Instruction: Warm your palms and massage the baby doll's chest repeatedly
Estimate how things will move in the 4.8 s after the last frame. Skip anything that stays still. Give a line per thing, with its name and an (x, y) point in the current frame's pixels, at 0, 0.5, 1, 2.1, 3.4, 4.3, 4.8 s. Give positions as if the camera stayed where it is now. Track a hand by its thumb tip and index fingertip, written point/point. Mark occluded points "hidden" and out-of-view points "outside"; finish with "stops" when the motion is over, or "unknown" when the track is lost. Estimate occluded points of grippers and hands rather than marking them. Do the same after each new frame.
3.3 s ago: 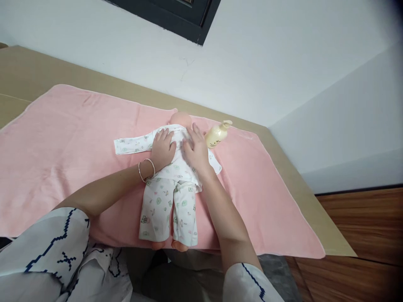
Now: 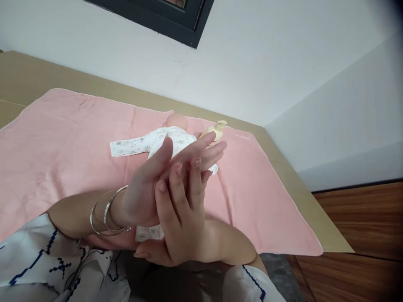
left hand: (174, 129)/(218, 135) (208, 154)/(233, 167) (169, 116)/(174, 111) (170, 137)/(173, 135) (174, 143)/(176, 141) (172, 139)/(172, 132) (172, 143)/(173, 134)
right hand: (126, 249)/(143, 185) (174, 189)/(209, 139) unknown

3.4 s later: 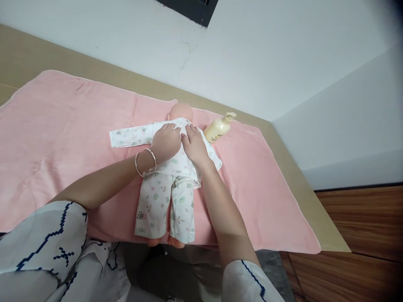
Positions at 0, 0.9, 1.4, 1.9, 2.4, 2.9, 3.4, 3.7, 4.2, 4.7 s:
left hand: (177, 134)/(179, 132) (175, 129)/(175, 122) (175, 134)/(177, 124) (174, 131)/(175, 123) (176, 135)/(177, 128) (179, 140)/(180, 132) (174, 130)/(177, 124) (175, 131)/(177, 123) (174, 131)/(176, 124) (174, 133)/(173, 126)
right hand: (183, 134)/(184, 125) (183, 138)/(179, 132) (182, 133)/(182, 124) (181, 138)/(182, 127) (182, 138)/(182, 126) (187, 132)/(183, 125) (181, 137)/(179, 130) (180, 135)/(183, 124) (182, 135)/(182, 125) (180, 140)/(181, 131)

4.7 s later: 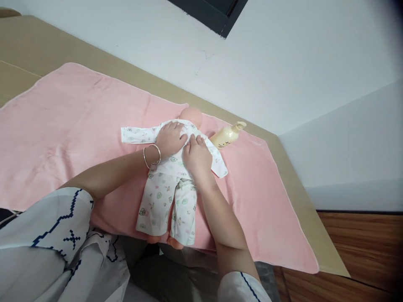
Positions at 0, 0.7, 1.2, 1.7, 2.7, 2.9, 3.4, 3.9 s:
left hand: (184, 135)/(184, 128) (186, 136)/(186, 128) (185, 138)/(188, 130) (185, 136)/(186, 126) (183, 135)/(185, 126) (193, 144)/(195, 132) (217, 107)/(229, 115) (223, 114)/(232, 124)

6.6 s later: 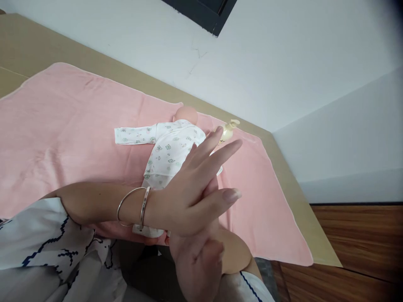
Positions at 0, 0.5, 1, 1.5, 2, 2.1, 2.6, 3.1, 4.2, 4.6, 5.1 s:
left hand: (240, 185)/(241, 140) (238, 199)/(247, 156) (214, 137)/(210, 104) (178, 124)/(184, 126) (175, 130)/(178, 125) (175, 131)/(178, 125) (175, 132)/(179, 125) (176, 131)/(179, 125) (186, 140)/(182, 129) (182, 135)/(183, 126) (176, 127)/(179, 120)

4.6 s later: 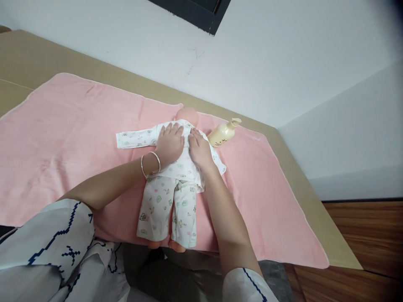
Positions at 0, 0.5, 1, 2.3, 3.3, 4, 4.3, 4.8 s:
left hand: (182, 137)/(183, 127) (177, 129)/(179, 122) (181, 135)/(182, 127) stops
right hand: (191, 135)/(190, 130) (182, 143)/(180, 133) (187, 136)/(186, 131) (190, 138)/(187, 130) (186, 141)/(186, 132) (188, 138)/(188, 129) stops

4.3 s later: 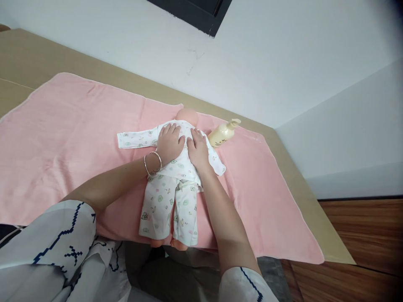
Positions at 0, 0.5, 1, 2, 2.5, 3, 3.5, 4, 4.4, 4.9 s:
left hand: (182, 136)/(181, 127) (182, 136)/(181, 127) (182, 136)/(181, 127) (182, 135)/(181, 127) (181, 137)/(182, 132) (182, 140)/(185, 136) (181, 135)/(182, 127) stops
right hand: (189, 138)/(189, 129) (189, 137)/(189, 129) (189, 138)/(190, 129) (189, 141)/(184, 141) (189, 142)/(184, 139) unknown

